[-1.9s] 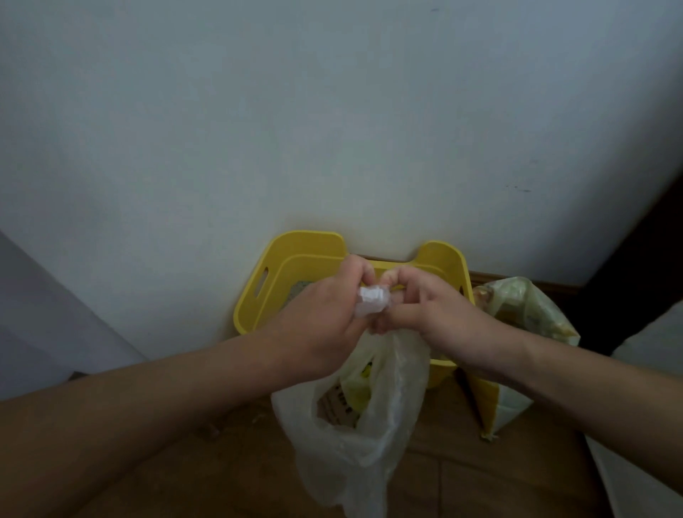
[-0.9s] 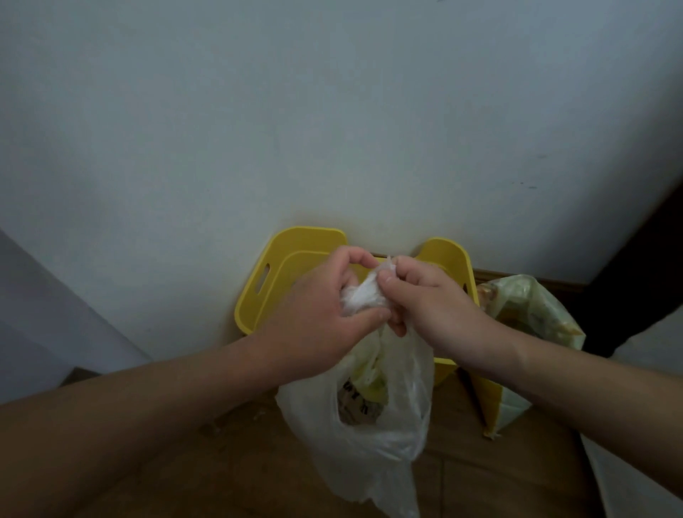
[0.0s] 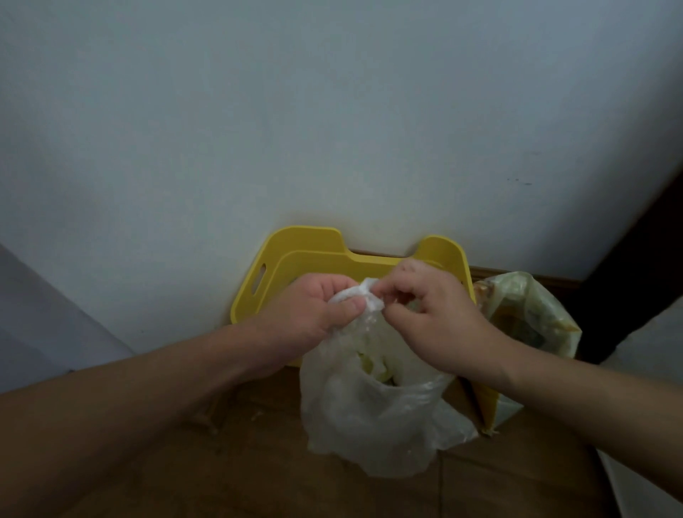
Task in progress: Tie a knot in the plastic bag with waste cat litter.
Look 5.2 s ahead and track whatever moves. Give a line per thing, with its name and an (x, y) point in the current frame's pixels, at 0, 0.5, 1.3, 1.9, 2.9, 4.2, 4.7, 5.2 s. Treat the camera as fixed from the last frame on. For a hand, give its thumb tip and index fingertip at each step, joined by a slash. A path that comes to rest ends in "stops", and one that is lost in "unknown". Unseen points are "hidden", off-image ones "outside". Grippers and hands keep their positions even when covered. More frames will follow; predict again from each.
translucent white plastic waste bag: (374, 390) (374, 374) (339, 275) (326, 296) (336, 300) (389, 293) (473, 158) hidden
left hand: (367, 302)/(373, 314) (352, 280)/(374, 287) (273, 237)/(264, 252) (258, 262)/(253, 276) (321, 237)/(323, 250) (399, 310)/(375, 245) (468, 198)/(426, 124) unknown
right hand: (381, 301)/(370, 300) (364, 274)/(380, 294) (404, 232)/(421, 245) (432, 248)/(439, 259) (394, 234)/(401, 227) (371, 218)/(366, 193) outside unknown

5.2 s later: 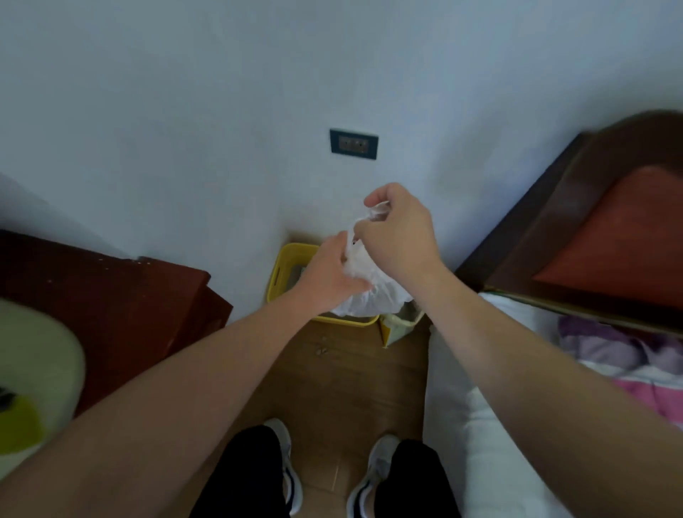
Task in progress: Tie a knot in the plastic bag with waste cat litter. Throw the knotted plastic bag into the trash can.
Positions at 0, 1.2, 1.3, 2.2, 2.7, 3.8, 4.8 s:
translucent white plastic waste bag: (371, 282) (531, 411) (573, 455) outside hidden hidden hidden
left hand: (376, 283)/(360, 247) outside/(650, 436) outside unknown

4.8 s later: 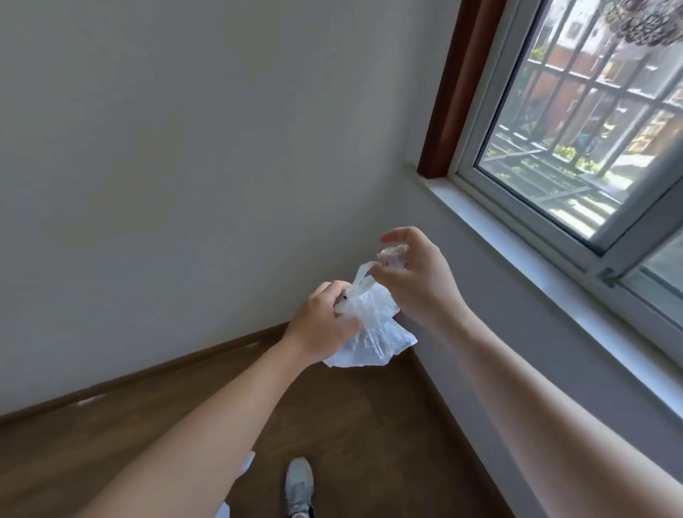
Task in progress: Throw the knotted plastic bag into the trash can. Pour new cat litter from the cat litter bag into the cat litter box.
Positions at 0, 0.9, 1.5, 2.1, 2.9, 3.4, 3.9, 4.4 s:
translucent white plastic waste bag: (369, 324) (384, 293) (370, 340) (366, 341) (366, 341) (366, 341) (366, 341) hidden
left hand: (356, 317)/(357, 297) (381, 252)/(384, 244) (372, 309)/(372, 303) (368, 299)/(370, 291) (381, 232)/(382, 226) (388, 215)/(394, 214) (431, 255)/(446, 256) (509, 453)/(531, 462)
right hand: (378, 265)/(379, 239) (393, 220)/(397, 212) (377, 286)/(382, 285) (375, 286)/(382, 286) (405, 234)/(416, 235) (422, 229)/(432, 237) (462, 291)/(472, 307) outside

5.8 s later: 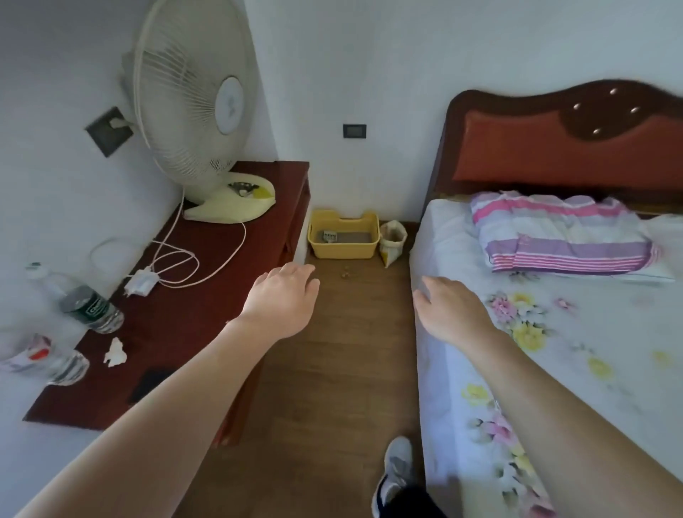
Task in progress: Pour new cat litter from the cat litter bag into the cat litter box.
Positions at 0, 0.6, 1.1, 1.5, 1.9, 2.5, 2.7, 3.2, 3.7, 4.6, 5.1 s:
left hand: (314, 278)/(310, 265) (354, 170)/(348, 169) (354, 134)/(350, 134) (369, 118)/(364, 124) (370, 110)/(365, 115) (356, 117)/(353, 118) (363, 127)/(360, 127) (372, 182)/(370, 179) (381, 220)/(380, 216) (393, 243)/(392, 239) (390, 241)/(389, 241)
right hand: (421, 289)/(432, 305) (421, 174)/(427, 184) (403, 139)/(404, 145) (414, 125)/(415, 133) (405, 113)/(406, 121) (387, 113)/(389, 120) (389, 126)/(392, 133) (391, 181)/(394, 185) (392, 218)/(395, 220) (394, 224)/(397, 223) (394, 225)/(395, 223)

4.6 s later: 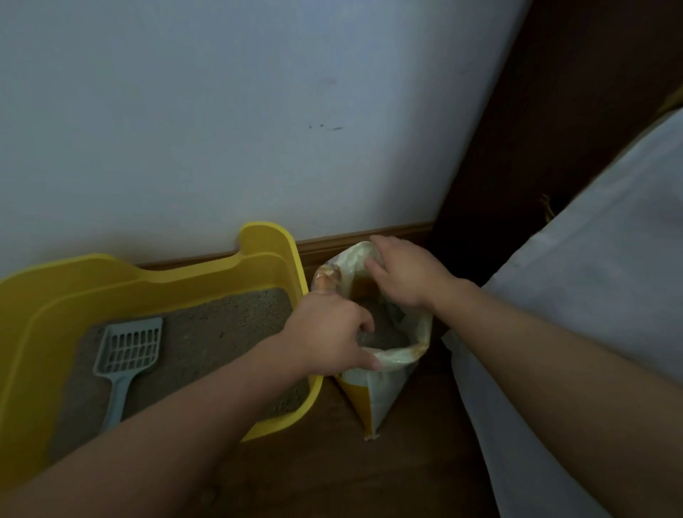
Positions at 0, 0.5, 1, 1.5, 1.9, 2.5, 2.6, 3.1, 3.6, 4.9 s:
white and yellow cat litter bag: (382, 336) (380, 334) (380, 307) (368, 281) (338, 282) (330, 293) (326, 295) (315, 302) (311, 309) (298, 314)
left hand: (386, 361)/(372, 326) (370, 350)/(364, 345) (373, 337)/(367, 343) (331, 315)/(330, 306) (281, 322)/(285, 317) (276, 333)/(278, 324) (278, 338)/(277, 325) (278, 335)/(278, 319) (282, 338)/(271, 326) (281, 344)/(258, 321)
right hand: (366, 259)/(372, 247) (363, 261)/(364, 249) (379, 224)/(379, 221) (384, 166)/(384, 165) (340, 162)/(332, 168) (276, 195)/(277, 193) (267, 196)/(266, 195) (224, 203)/(227, 184) (208, 210)/(211, 188) (178, 223)/(185, 204)

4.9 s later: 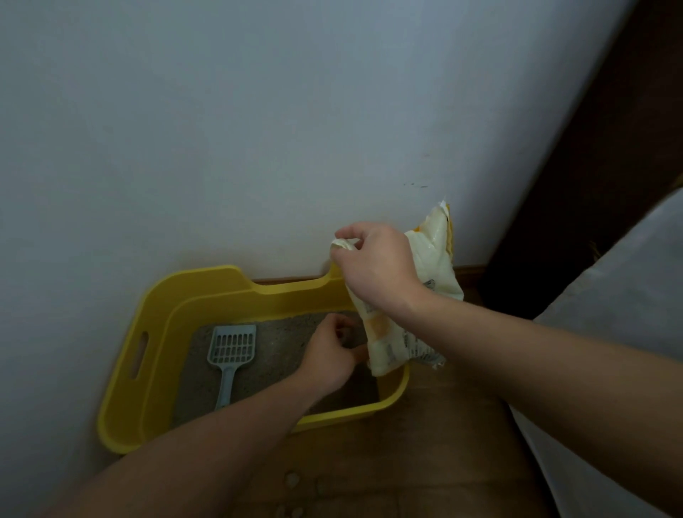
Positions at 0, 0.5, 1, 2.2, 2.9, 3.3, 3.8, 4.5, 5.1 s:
white and yellow cat litter bag: (400, 315) (408, 309) (408, 305) (417, 296) (425, 290) (432, 284) (450, 277) (473, 302) (449, 315)
left hand: (375, 345)/(357, 324) (370, 344)/(357, 319) (368, 347)/(364, 324) (369, 325)/(380, 316) (370, 315)/(379, 308) (376, 310)/(374, 296) (403, 297)/(397, 268) (457, 334)/(451, 316) (466, 364)/(453, 332)
right hand: (338, 240)/(336, 229) (358, 234)/(355, 221) (360, 231)/(358, 216) (380, 222)/(378, 208) (399, 213)/(395, 201) (413, 204)/(409, 189) (461, 185)/(454, 167) (490, 204)/(481, 201) (452, 252)/(441, 247)

